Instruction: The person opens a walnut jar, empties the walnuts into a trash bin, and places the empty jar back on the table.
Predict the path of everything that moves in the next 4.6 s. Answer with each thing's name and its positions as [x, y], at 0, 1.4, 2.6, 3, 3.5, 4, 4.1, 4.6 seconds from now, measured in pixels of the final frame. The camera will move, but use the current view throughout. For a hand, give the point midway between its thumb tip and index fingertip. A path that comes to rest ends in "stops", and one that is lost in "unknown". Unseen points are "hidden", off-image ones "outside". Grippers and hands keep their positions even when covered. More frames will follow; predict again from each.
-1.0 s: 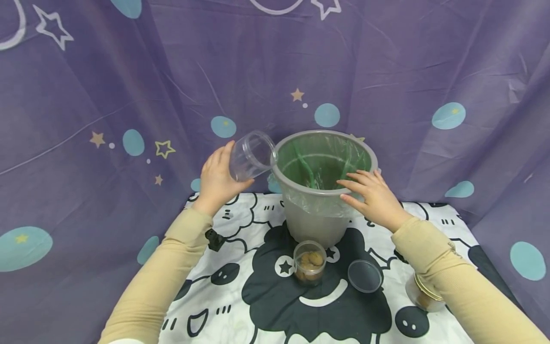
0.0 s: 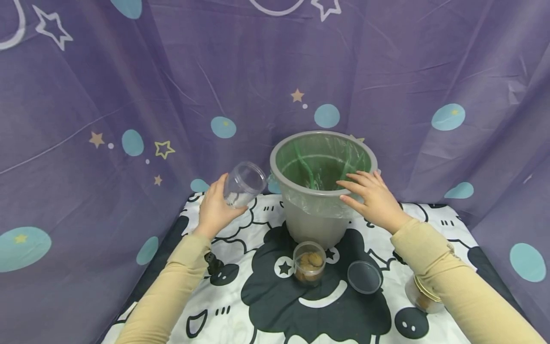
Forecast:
empty clear plastic jar: [244, 184] [247, 207] [242, 211] [238, 213] [232, 217] [226, 223] stops
left hand: [231, 190] [238, 212] [233, 218] [230, 220] [225, 224] [220, 229] stops

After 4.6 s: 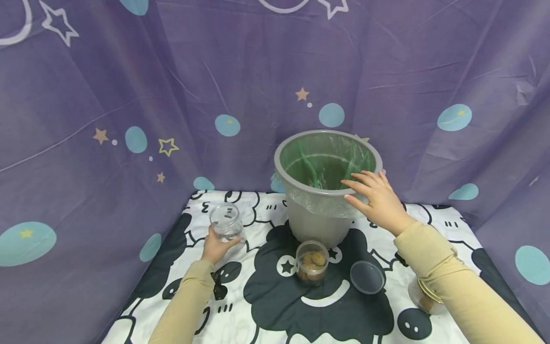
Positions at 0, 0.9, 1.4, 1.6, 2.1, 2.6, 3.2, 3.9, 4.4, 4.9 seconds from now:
left hand: [222, 230] [217, 235] [208, 232] [206, 227] [214, 221] [229, 225] [247, 233] [271, 243] [286, 252] [296, 260]

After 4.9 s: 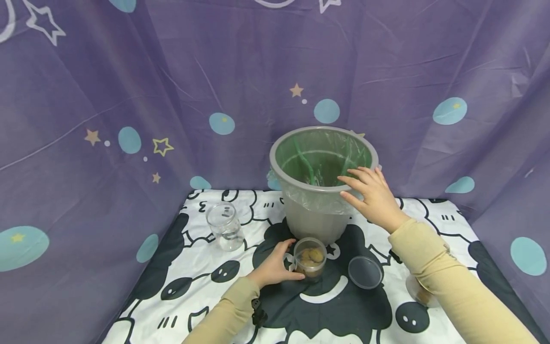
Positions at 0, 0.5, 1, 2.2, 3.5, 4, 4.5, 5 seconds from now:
clear jar of walnuts: [309, 260] [309, 260] [309, 260] [307, 259] [283, 243] [279, 244] [279, 246] [284, 253]
clear round plastic lid: [310, 252] [310, 253] [311, 253] [309, 253] [285, 237] [281, 239] [281, 242] [287, 248]
left hand: [293, 257] [300, 258] [303, 260] [303, 260] [281, 243] [276, 243] [277, 247] [282, 252]

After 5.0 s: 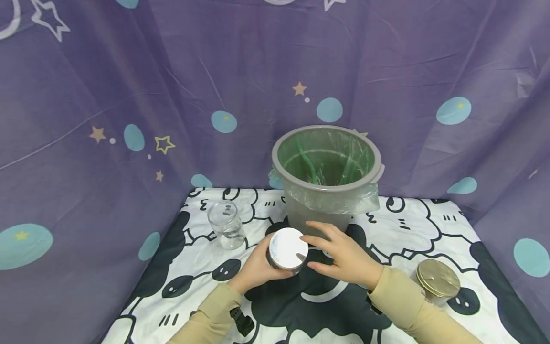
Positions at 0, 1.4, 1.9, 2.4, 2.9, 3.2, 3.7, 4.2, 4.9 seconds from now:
clear jar of walnuts: [286, 252] [293, 259] [293, 259] [292, 260] [290, 264] [288, 271] stops
clear round plastic lid: [289, 247] [298, 255] [298, 256] [298, 258] [298, 261] [297, 270] [296, 264] [298, 264] [299, 268]
left hand: [284, 252] [293, 258] [291, 260] [289, 260] [287, 263] [287, 269] [282, 265] [285, 265] [285, 268]
right hand: [297, 251] [281, 261] [283, 262] [284, 263] [285, 267] [285, 278] [284, 265] [285, 264] [286, 277]

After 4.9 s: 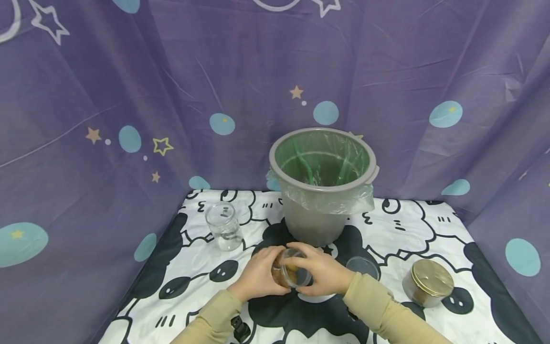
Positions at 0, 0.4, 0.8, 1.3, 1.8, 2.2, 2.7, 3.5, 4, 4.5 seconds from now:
clear round plastic lid: [296, 268] [296, 267] [296, 266] [295, 268] [296, 266] [296, 264] [298, 264] [297, 264] [298, 263] [308, 263]
left hand: [282, 268] [283, 267] [284, 268] [281, 269] [282, 268] [282, 266] [284, 266] [283, 265] [281, 265] [271, 262]
right hand: [283, 277] [281, 261] [283, 260] [280, 268] [280, 269] [283, 257] [285, 261] [285, 268] [289, 265] [294, 263]

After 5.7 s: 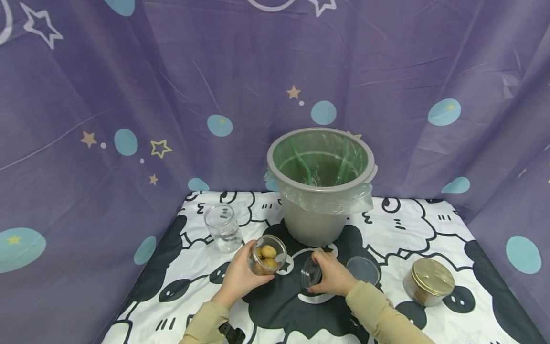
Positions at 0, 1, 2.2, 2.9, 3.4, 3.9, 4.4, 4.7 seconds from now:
right hand: [305, 277] [307, 276] [309, 279] [313, 276] [322, 253] [349, 232] [371, 202] [374, 186]

